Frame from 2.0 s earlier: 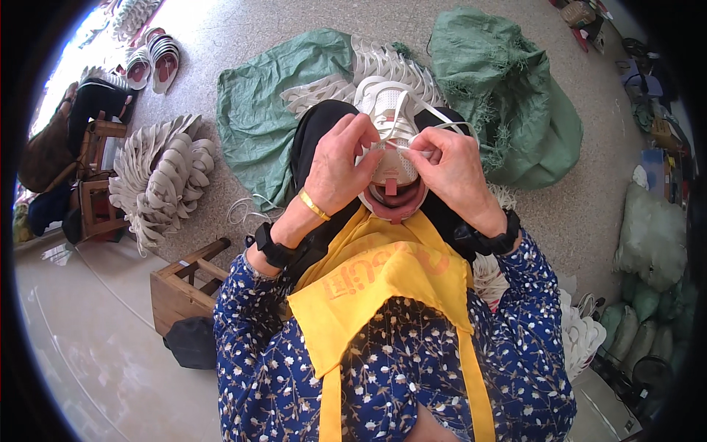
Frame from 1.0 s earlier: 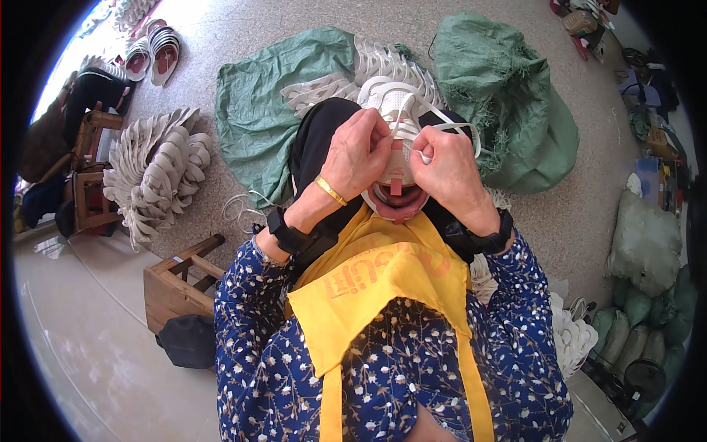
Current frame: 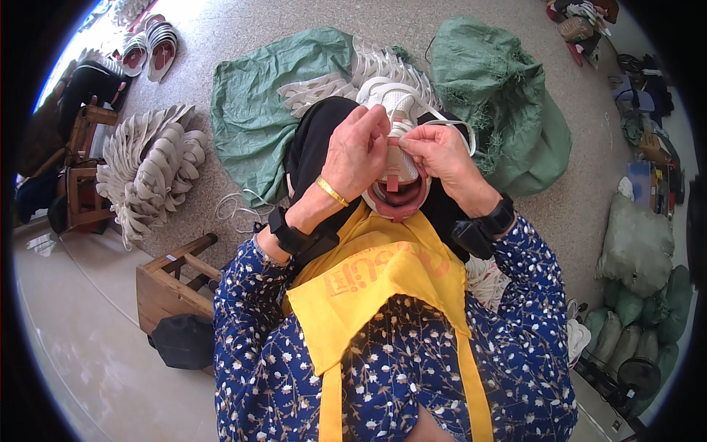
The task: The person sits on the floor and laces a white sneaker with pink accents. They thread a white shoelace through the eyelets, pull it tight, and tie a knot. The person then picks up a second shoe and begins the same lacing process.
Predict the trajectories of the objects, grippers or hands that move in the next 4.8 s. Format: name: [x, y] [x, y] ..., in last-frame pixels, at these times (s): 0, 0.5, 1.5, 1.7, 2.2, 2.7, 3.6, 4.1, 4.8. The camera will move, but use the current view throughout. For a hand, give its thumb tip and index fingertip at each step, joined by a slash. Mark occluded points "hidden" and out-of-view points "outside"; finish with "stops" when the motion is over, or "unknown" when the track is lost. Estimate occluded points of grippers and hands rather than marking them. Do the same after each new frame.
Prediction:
white and pink sneaker upper: [395, 155] [395, 156] [393, 153] [393, 153] [393, 151] [393, 149] [392, 151] [392, 151] [389, 139]
white shoelace: [400, 126] [396, 127] [386, 137] [382, 137] [383, 135] [388, 131] [391, 136] [381, 139] [383, 130]
left hand: [383, 134]/[383, 131] [379, 141]/[378, 136] [220, 138]/[219, 143] [181, 175]/[178, 181] [288, 152]/[286, 142] [366, 155]/[355, 156] [323, 103]/[312, 108] [310, 107]/[305, 103] [371, 147]/[365, 146]
right hand: [402, 140]/[401, 146] [400, 139]/[400, 145] [435, 117]/[430, 118] [409, 122]/[403, 116] [409, 127]/[411, 123] [402, 132]/[403, 144] [489, 176]/[482, 172] [416, 163]/[425, 169] [400, 185]/[400, 174]

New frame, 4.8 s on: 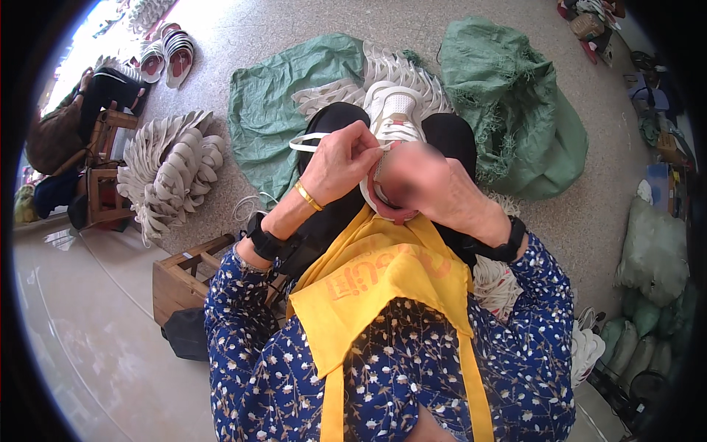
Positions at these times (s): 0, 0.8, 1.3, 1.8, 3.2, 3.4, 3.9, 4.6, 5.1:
white and pink sneaker upper: [393, 144] [397, 156] stops
white shoelace: [387, 135] [396, 134] [403, 133] [400, 134] [401, 139] stops
left hand: [376, 151]/[370, 151] [384, 147]/[377, 147] [393, 146]/[387, 143] [387, 146]/[385, 144] [370, 146]/[370, 137] [360, 156]/[359, 151] [334, 147]/[329, 148] [208, 166]/[203, 168] [187, 170]/[183, 171]
right hand: [405, 188]/[404, 178] [411, 180]/[412, 178] [412, 181]/[412, 176] [416, 147]/[416, 141] [601, 186]/[598, 179] [540, 161]/[546, 150] [456, 156]/[456, 152] [541, 187]/[539, 185] [551, 190]/[548, 190]

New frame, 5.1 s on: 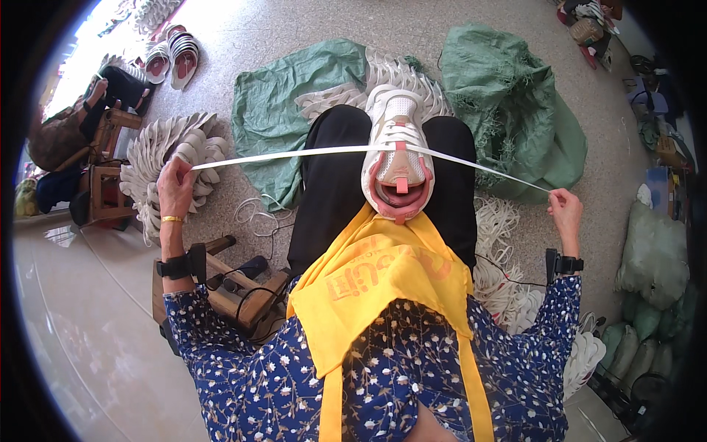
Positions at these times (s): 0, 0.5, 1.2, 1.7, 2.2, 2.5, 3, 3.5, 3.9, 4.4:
left hand: [189, 168]/[185, 168] [197, 70]/[195, 72] [348, 155]/[340, 155] [356, 152]/[347, 151] [361, 145]/[353, 144] [366, 145]/[358, 143] [373, 148]/[360, 147] [382, 157]/[367, 147] [377, 156]/[376, 143] [377, 158]/[376, 145]
right hand: [552, 194]/[550, 193] [512, 140]/[510, 144] [435, 139]/[438, 142] [432, 148]/[436, 147] [428, 152]/[431, 150] [428, 152]/[431, 149] [424, 153]/[430, 150] [425, 167]/[431, 154] [434, 162]/[430, 149] [427, 158]/[424, 148]

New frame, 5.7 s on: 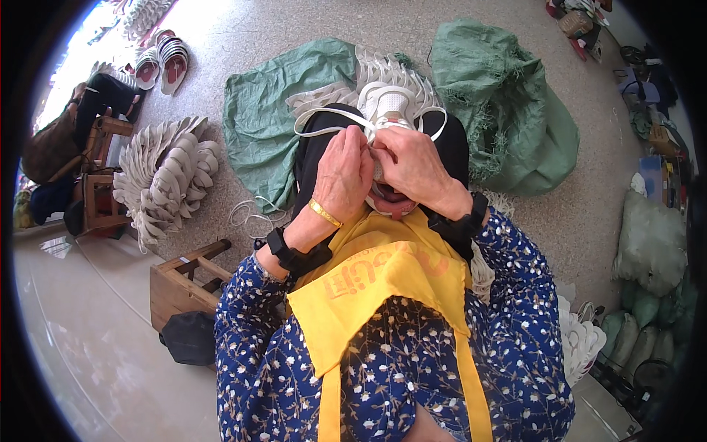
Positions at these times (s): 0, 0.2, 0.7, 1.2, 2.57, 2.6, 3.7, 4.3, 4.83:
white and pink sneaker upper: [387, 144] [394, 154] [399, 155] [400, 156] [392, 155] stops
white shoelace: [376, 125] [391, 137] [401, 134] [405, 136] [393, 144] stops
left hand: [364, 149]/[362, 143] [361, 151]/[358, 144] [383, 156]/[382, 151] [394, 151]/[395, 152] [362, 167]/[351, 163] [362, 167]/[351, 163] [337, 164]/[332, 164] [247, 176]/[242, 174] [262, 114]/[257, 115]
right hand: [377, 147]/[382, 148] [430, 141]/[434, 149] [413, 114]/[412, 122] [447, 98]/[443, 115] [434, 138]/[428, 130] [434, 139]/[427, 131] [447, 176]/[451, 167] [522, 178]/[519, 176] [494, 136]/[494, 140]

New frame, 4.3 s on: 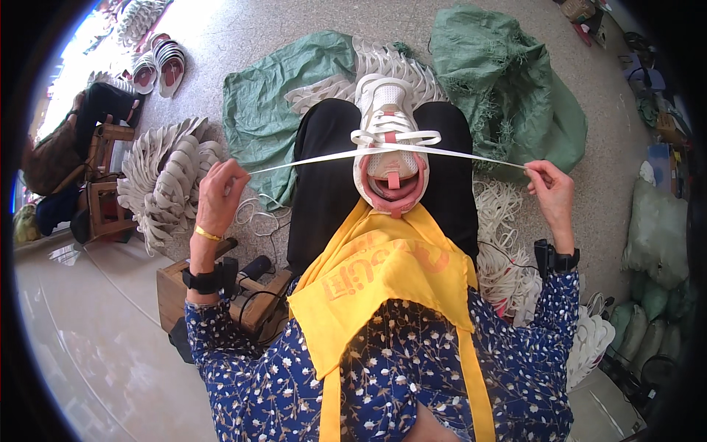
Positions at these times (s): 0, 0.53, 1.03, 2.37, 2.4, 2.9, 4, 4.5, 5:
left hand: [244, 177]/[239, 176] [252, 116]/[247, 117] [345, 168]/[336, 167] [353, 150]/[348, 149] [354, 150]/[349, 150] [356, 150]/[355, 147] [365, 158]/[357, 151] [363, 157]/[365, 148] [363, 161]/[363, 149]
right hand: [528, 169]/[526, 167] [498, 125]/[498, 129] [438, 149]/[436, 148] [440, 160]/[442, 154] [441, 161]/[443, 155] [424, 169]/[428, 150] [429, 165]/[425, 155] [422, 159]/[424, 155] [390, 210]/[393, 208]

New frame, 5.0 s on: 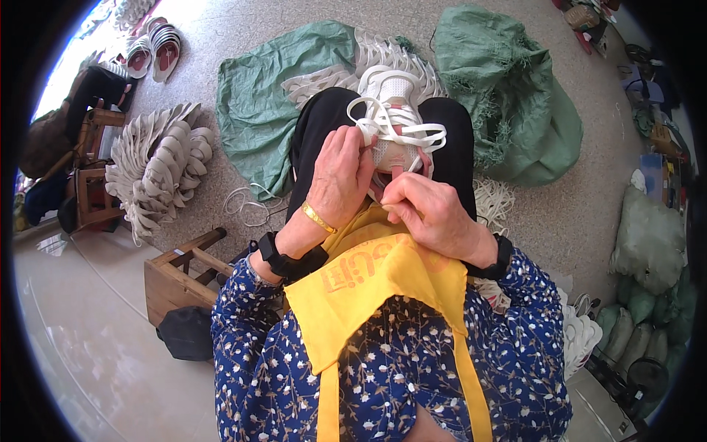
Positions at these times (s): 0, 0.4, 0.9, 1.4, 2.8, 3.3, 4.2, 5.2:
white and pink sneaker upper: [398, 141] [392, 139] [398, 141] [396, 142] [392, 138] [344, 116] outside [391, 117]
white shoelace: [398, 127] [395, 125] [398, 129] [399, 135] [394, 130] [320, 89] outside [392, 102]
white and pink sneaker upper: hidden hidden hidden hidden hidden [394, 130] [409, 155] [487, 112]
left hand: [365, 154]/[366, 142] [367, 149]/[363, 145] [368, 153]/[364, 147] [371, 149]/[359, 145] [387, 201]/[395, 181] [322, 175]/[318, 131] [297, 46]/[282, 10] [391, 173]/[407, 159]
right hand: [393, 205]/[396, 203] [392, 164]/[393, 154] [411, 175]/[414, 177] [451, 175]/[452, 176] [451, 133]/[448, 140] [420, 170]/[420, 155] [466, 207]/[470, 183] [521, 157]/[511, 140]

